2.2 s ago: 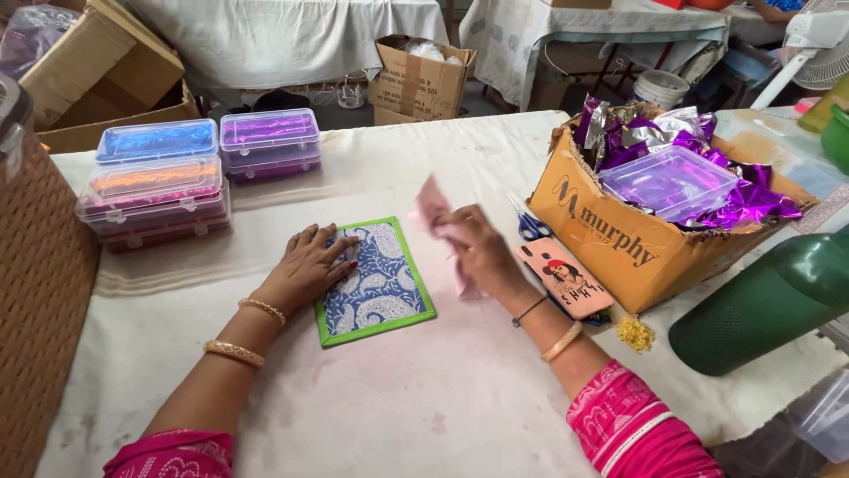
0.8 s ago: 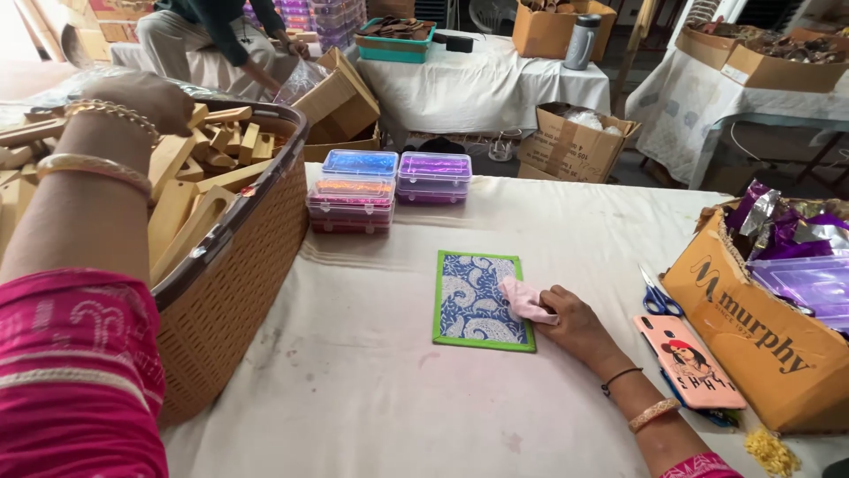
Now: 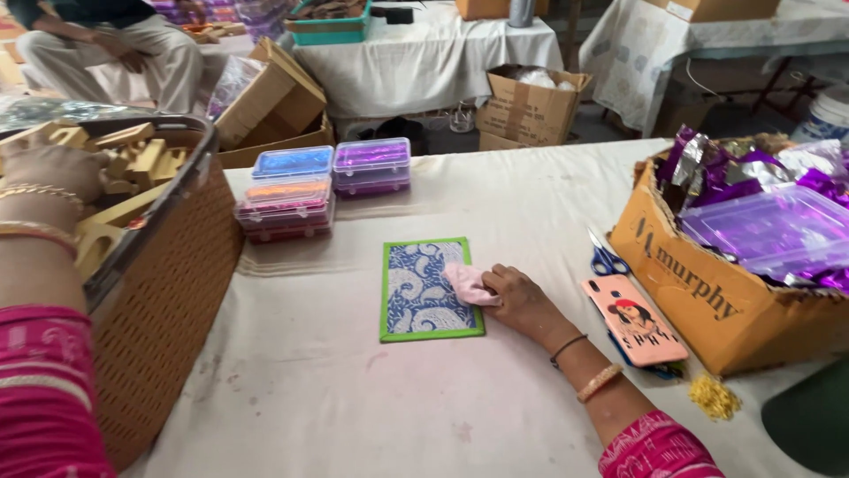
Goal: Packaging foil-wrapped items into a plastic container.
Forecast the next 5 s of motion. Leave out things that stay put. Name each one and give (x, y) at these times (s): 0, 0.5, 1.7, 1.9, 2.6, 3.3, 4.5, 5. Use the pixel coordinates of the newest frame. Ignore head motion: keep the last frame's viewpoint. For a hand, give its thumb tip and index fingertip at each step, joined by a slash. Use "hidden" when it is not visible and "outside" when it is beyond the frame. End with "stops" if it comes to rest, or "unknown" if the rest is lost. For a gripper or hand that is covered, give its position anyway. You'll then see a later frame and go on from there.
pink cloth: (467, 284) (470, 282) (471, 282) (483, 274) (463, 292) (469, 291) (465, 268) (488, 301)
slotted wooden block: hidden hidden (166, 77) (362, 165) (442, 290) (438, 292) (462, 300) (456, 295)
left hand: (111, 181)/(110, 159) (108, 200)/(112, 178) (153, 69)/(142, 45) (324, 157)/(337, 147) (442, 315)/(444, 285) (440, 312)/(443, 279) (449, 299)/(461, 303) (450, 302)/(448, 296)
right hand: (484, 302)/(489, 290) (484, 300)/(490, 290) (481, 291)/(480, 284) (492, 276)/(496, 270) (459, 311)/(441, 294) (455, 315)/(441, 292) (464, 291)/(467, 263) (470, 311)/(474, 287)

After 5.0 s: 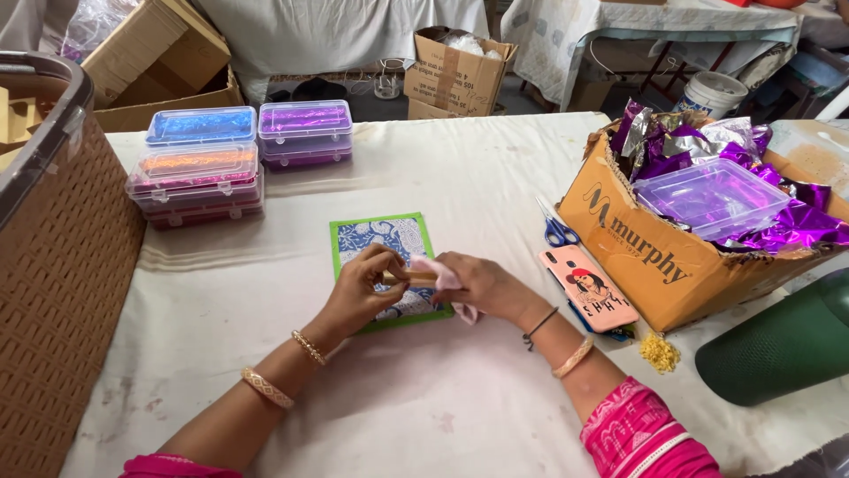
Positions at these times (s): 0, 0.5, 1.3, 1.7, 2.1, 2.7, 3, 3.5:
pink cloth: (448, 283) (448, 287) (406, 274) (466, 282) (424, 272) (453, 275) stops
slotted wooden block: (414, 279) (421, 290) (424, 269) (415, 265) (396, 274) (385, 255) (388, 255) (395, 260)
left hand: (408, 287)/(406, 280) (419, 306)/(421, 275) (402, 289)/(388, 245) (401, 280)/(387, 243) (412, 291)/(399, 250) (357, 266)/(353, 235) (365, 262)/(363, 237) (393, 272)/(390, 257)
right hand: (431, 295)/(433, 268) (423, 292)/(437, 288) (408, 300)/(397, 249) (456, 273)/(460, 259) (413, 295)/(410, 251) (444, 276)/(442, 246) (443, 276)/(443, 251) (442, 278)/(438, 252)

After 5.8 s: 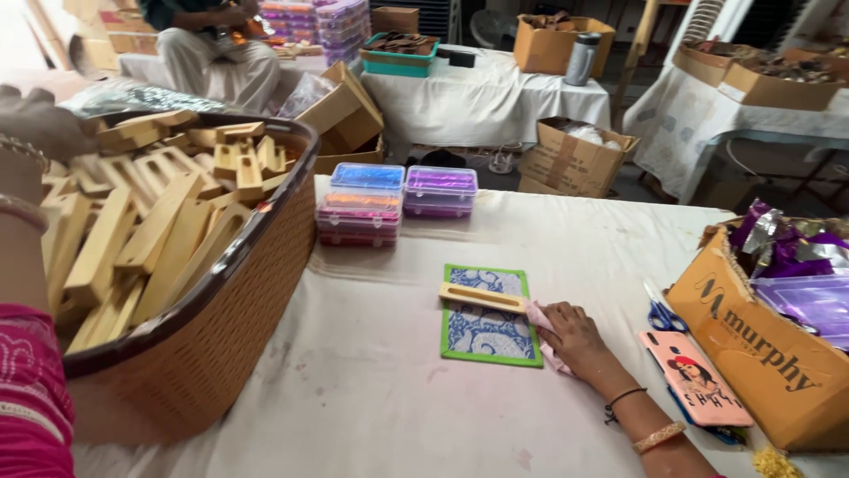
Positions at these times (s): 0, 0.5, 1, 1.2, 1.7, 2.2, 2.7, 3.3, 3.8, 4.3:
pink cloth: (544, 329) (548, 331) (547, 324) (550, 325) (561, 323) (503, 338) (515, 329) (509, 329) (535, 330) (493, 346)
slotted wooden block: hidden hidden hidden (368, 108) (522, 348) (527, 331) (492, 352) (501, 351) (501, 347) (510, 333)
right hand: (541, 331)/(538, 304) (543, 335)/(541, 307) (539, 333)/(545, 304) (540, 333)/(551, 314) (554, 323)/(569, 311) (502, 354)/(499, 336) (511, 346)/(500, 331) (502, 350)/(492, 328) (537, 355)/(544, 340) (501, 363)/(485, 334)

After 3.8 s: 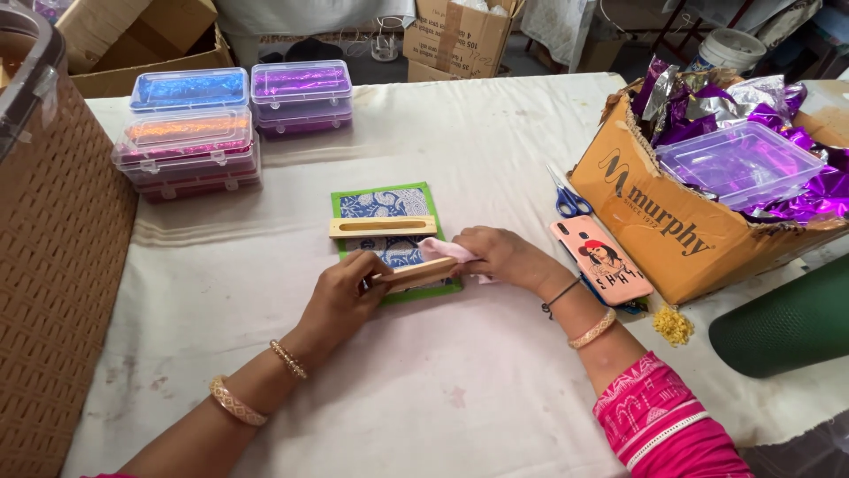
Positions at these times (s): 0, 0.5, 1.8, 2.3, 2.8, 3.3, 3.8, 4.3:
pink cloth: (451, 254) (407, 284) (411, 249) (400, 250) (481, 229) (498, 210) stops
slotted wooden block: (382, 226) (382, 226) (382, 226) (382, 226) (382, 226) (419, 262) (400, 266) (398, 274)
slotted wooden block: (417, 274) (423, 257) (386, 257) (426, 259) (388, 230) (386, 232) (386, 232) (387, 240)
left hand: (388, 285)/(384, 274) (381, 293)/(381, 259) (392, 275)/(379, 262) (402, 293)/(389, 280) (355, 256)/(348, 249) (389, 285)/(390, 271) (351, 286)/(362, 274) (345, 258)/(352, 238)
right hand: (455, 272)/(459, 255) (419, 290)/(396, 265) (423, 271)/(412, 249) (428, 272)/(418, 247) (487, 203)/(496, 196) (450, 249)/(451, 235) (462, 246)/(460, 234) (444, 248)/(447, 236)

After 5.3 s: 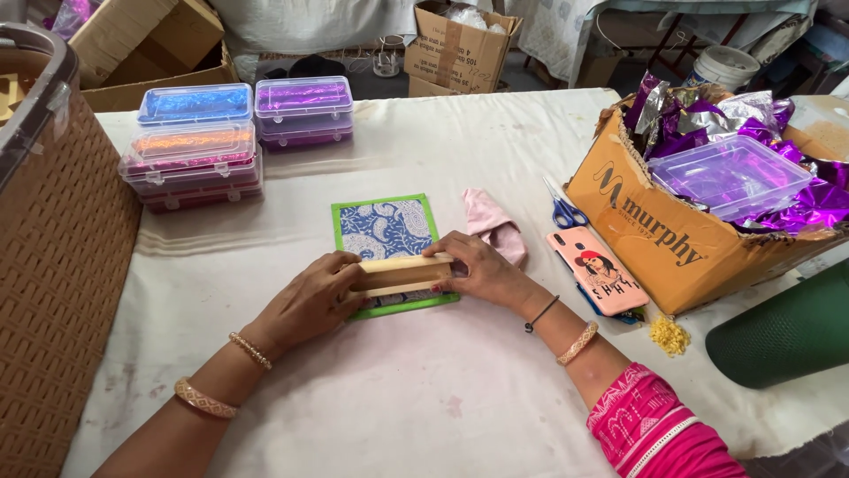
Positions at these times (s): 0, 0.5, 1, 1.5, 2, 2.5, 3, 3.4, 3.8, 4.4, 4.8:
pink cloth: (494, 223) (494, 223) (470, 243) (423, 282) (397, 289) (396, 254) (463, 250) (409, 253) (421, 251) (415, 257) (458, 256)
slotted wooden block: (402, 283) (401, 280) (413, 273) (396, 283) (399, 280) (403, 277) (407, 274) (375, 277) (377, 284) (391, 272) (400, 264)
slotted wooden block: (403, 267) (402, 269) (411, 264) (395, 274) (432, 242) (432, 230) (395, 264) (372, 268) (390, 262) (381, 267) (369, 262)
left hand: (367, 300)/(360, 279) (368, 294)/(360, 274) (379, 296)/(377, 266) (378, 299)/(374, 275) (377, 294)/(366, 283) (376, 272)/(387, 280) (371, 272)/(370, 282) (372, 283)/(355, 275) (389, 298)/(368, 271) (379, 300)/(399, 259) (366, 309)/(378, 267)
right hand: (430, 293)/(427, 258) (436, 275)/(433, 253) (473, 221)/(464, 214) (448, 268)/(427, 246) (408, 290)/(389, 253) (414, 276)/(400, 247) (472, 239)/(462, 206) (421, 266)/(405, 247) (425, 266)/(407, 250) (419, 263)/(402, 249) (465, 231)/(449, 219)

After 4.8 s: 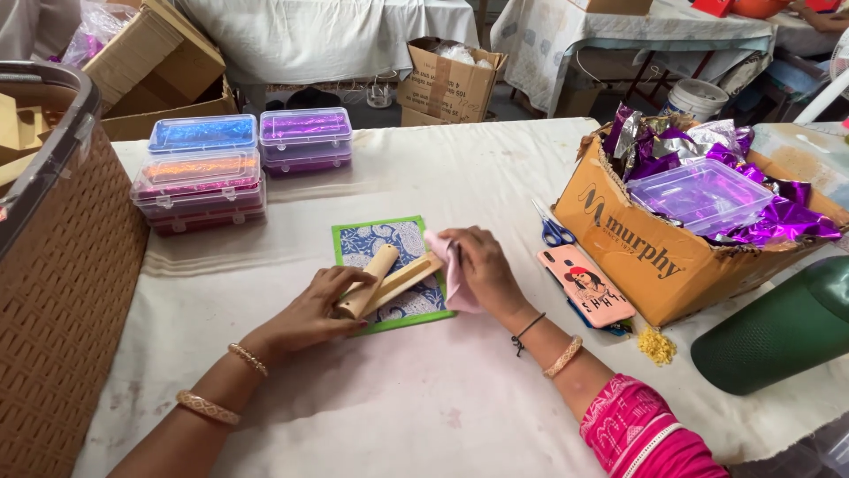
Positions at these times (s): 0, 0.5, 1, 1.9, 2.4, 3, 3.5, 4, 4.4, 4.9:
pink cloth: (454, 271) (459, 265) (489, 252) (489, 252) (466, 261) (464, 263) (465, 267) (524, 250) stops
slotted wooden block: (401, 281) (401, 281) (400, 293) (409, 291) (388, 277) (389, 277) (379, 282) (385, 279) stops
slotted wooden block: (369, 280) (370, 269) (368, 270) (400, 286) (384, 270) (385, 271) (376, 275) (377, 269) stops
left hand: (366, 326)/(377, 285) (356, 294)/(355, 273) (347, 306)/(360, 283) (389, 321)/(388, 293) (364, 303)/(365, 277) (360, 306)/(365, 279) (364, 314)/(357, 275) (368, 304)/(361, 268) (470, 245)/(473, 232) (628, 158)/(638, 147)
right hand: (460, 249)/(444, 237) (472, 242)/(458, 231) (436, 271)/(424, 253) (434, 284)/(443, 267) (447, 271)/(456, 242) (452, 270)/(454, 239) (447, 268)/(450, 241) (495, 209)/(501, 201) (642, 169)/(663, 155) (631, 193)/(646, 173)

